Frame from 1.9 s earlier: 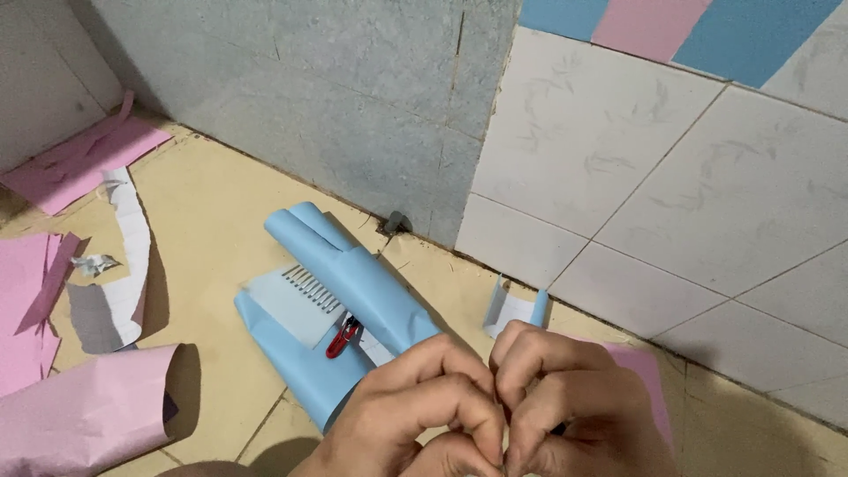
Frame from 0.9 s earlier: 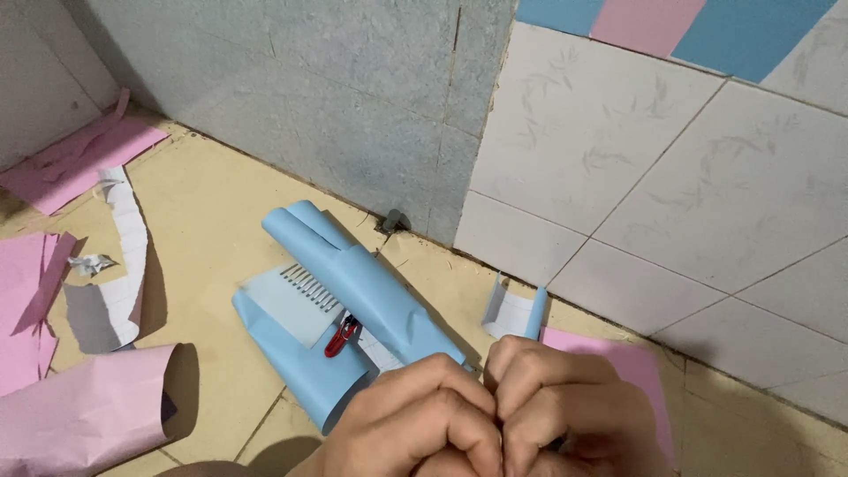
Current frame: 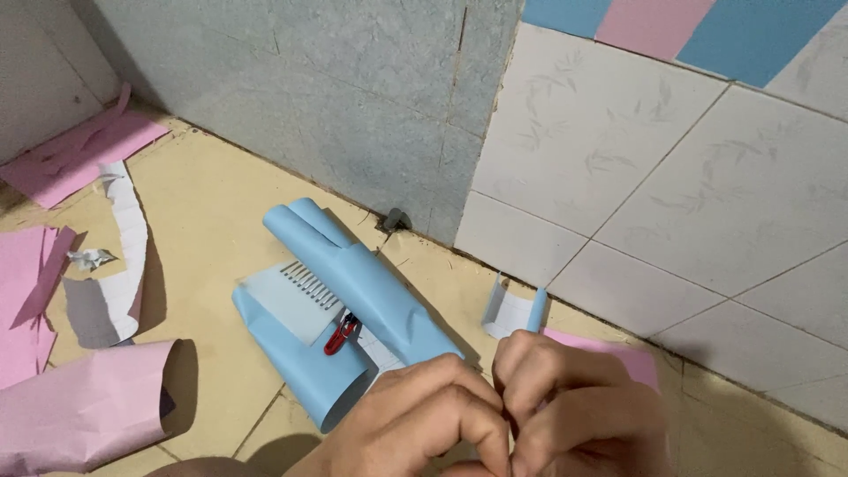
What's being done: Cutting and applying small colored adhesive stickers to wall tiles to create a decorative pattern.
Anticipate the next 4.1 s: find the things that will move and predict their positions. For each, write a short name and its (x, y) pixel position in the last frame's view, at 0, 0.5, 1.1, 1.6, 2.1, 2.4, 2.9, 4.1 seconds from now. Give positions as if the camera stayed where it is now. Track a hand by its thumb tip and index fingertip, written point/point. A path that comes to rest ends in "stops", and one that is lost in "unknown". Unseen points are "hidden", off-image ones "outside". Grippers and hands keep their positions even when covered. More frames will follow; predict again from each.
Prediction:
left hand: (509, 466)/(487, 472) (497, 448)/(484, 472) (495, 455)/outside (485, 471)/outside (484, 476)/outside outside (489, 476)/outside (483, 471)/outside
right hand: (502, 446)/outside (501, 440)/(523, 471) (502, 454)/(527, 474) (503, 454)/outside (518, 453)/outside (503, 459)/outside (507, 459)/outside (500, 460)/outside

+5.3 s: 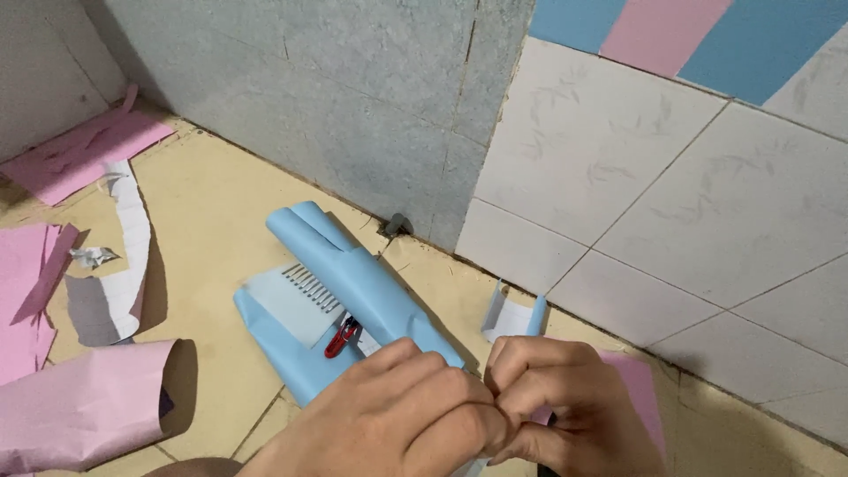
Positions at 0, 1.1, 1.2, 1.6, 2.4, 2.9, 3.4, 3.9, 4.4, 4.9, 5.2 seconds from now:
blue square sticker: (470, 469) hidden hidden (437, 371) (440, 287) (544, 290) (563, 294) (547, 225) (579, 183) (604, 213) (659, 201)
left hand: (482, 436)/(485, 428) (493, 468)/(489, 468) (496, 468)/(481, 473) (430, 339)/(431, 340) (432, 272)/(437, 263) unknown
right hand: (478, 458)/(501, 440) (482, 470)/(507, 428) (484, 464)/(499, 448) (502, 329)/(509, 329) (446, 264)/(457, 246) (570, 279)/(578, 264) (585, 280)/(593, 271) (592, 219)/(586, 205) (623, 144)/(632, 132) (654, 176)/(661, 161) (722, 173)/(730, 161)

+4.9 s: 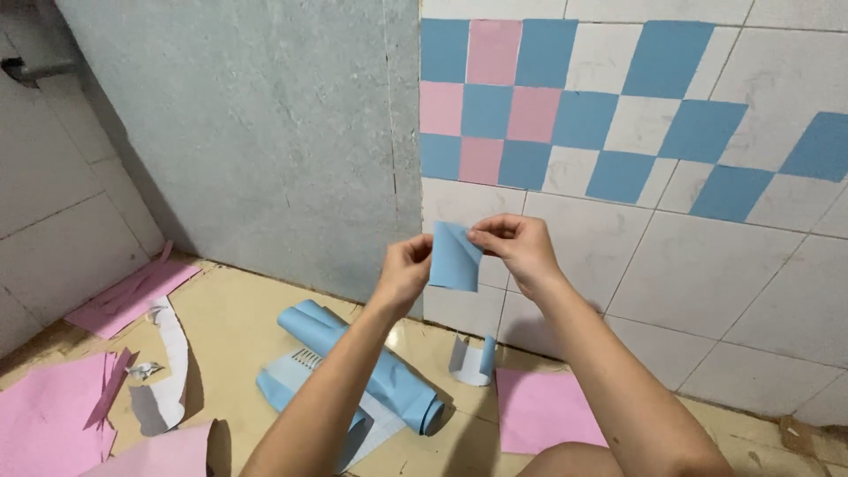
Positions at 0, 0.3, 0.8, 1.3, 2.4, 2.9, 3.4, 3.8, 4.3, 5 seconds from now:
blue square sticker: (456, 257) (478, 247) (515, 269) (664, 256) (754, 200) (753, 257) (723, 249) (733, 243) (700, 216) (714, 218)
left hand: (450, 253)/(453, 247) (425, 295)/(426, 294) (484, 294)/(482, 268) (646, 250)/(638, 254) (698, 212)/(696, 212) (708, 289)/(691, 268) (695, 222)/(686, 228) (710, 311)/(689, 248) (693, 259)/(673, 232) (694, 236)/(688, 195)
right hand: (467, 236)/(475, 229) (494, 230)/(505, 225) (537, 254)/(528, 243) (700, 230)/(693, 221) outside (763, 216)/(760, 202) (744, 236)/(743, 170) (759, 214)/(770, 150) (754, 204)/(767, 163) (726, 226)/(725, 222)

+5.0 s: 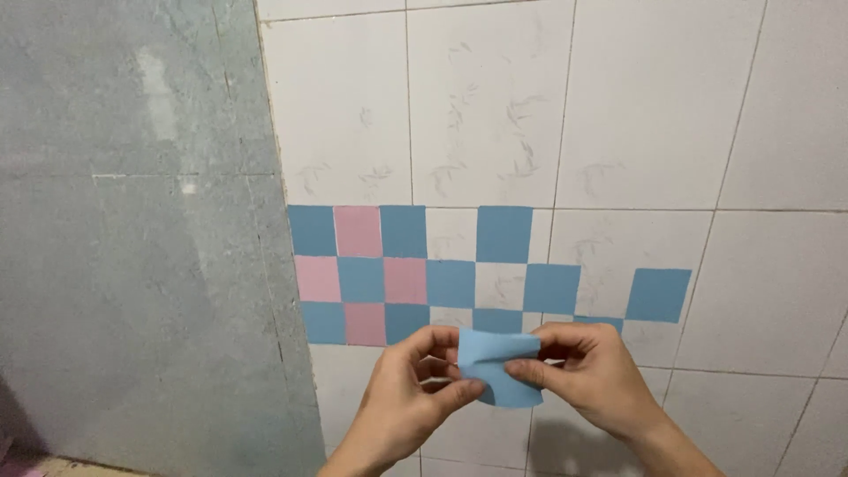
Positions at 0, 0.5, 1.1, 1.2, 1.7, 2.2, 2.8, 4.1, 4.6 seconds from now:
blue square sticker: (500, 367) (621, 245) (614, 232) (612, 233) (612, 236) (611, 236) (613, 233) (603, 247) (603, 247)
left hand: (478, 391)/(474, 350) (590, 260)/(586, 250) (576, 246)/(578, 225) (575, 247)/(577, 224) (574, 247)/(577, 220) (572, 248)/(577, 219) (574, 244)/(576, 206) (547, 293)/(550, 236) (459, 361)/(468, 331)
right hand: (513, 371)/(515, 366) (633, 257)/(640, 212) (627, 252)/(654, 191) (627, 252)/(652, 192) (629, 256)/(651, 200) (625, 257)/(649, 203) (625, 246)/(648, 207) (619, 262)/(620, 224) (630, 268)/(641, 251)

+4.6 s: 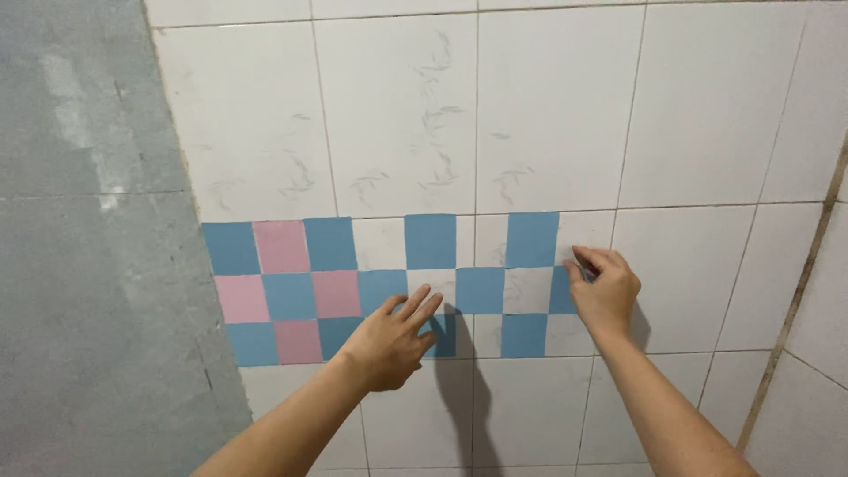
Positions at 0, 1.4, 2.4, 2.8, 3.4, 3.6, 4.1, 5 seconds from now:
left hand: (414, 365)/(423, 335) (384, 415)/(385, 385) (498, 320)/(511, 283) (430, 328)/(438, 302) (400, 336)/(417, 292) (425, 318)/(440, 262) (430, 335)/(455, 272) (447, 310)/(442, 236)
right hand: (567, 265)/(575, 248) (511, 312)/(520, 265) (530, 283)/(530, 241) (511, 292)/(522, 246) (524, 313)/(523, 269) (510, 296)/(522, 252) (512, 313)/(510, 267) (497, 282)/(522, 236)

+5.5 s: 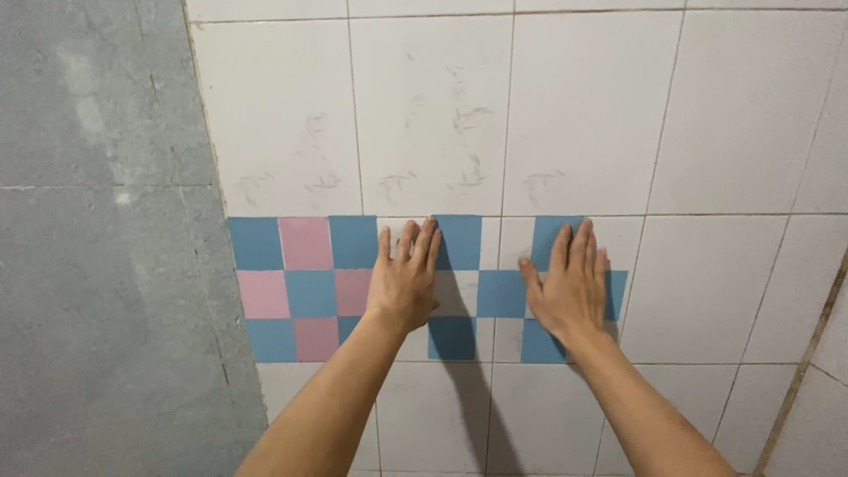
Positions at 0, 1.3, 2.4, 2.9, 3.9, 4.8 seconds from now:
left hand: (434, 306)/(435, 234) (201, 407)/(212, 365) (429, 242)/(432, 227) (381, 319)/(392, 294) (437, 250)/(428, 230) (432, 261)/(426, 227)
right hand: (524, 261)/(565, 228) (442, 280)/(439, 240) (476, 244)/(475, 225) (465, 274)/(461, 230) (474, 237)/(466, 218) (459, 254)/(453, 225)

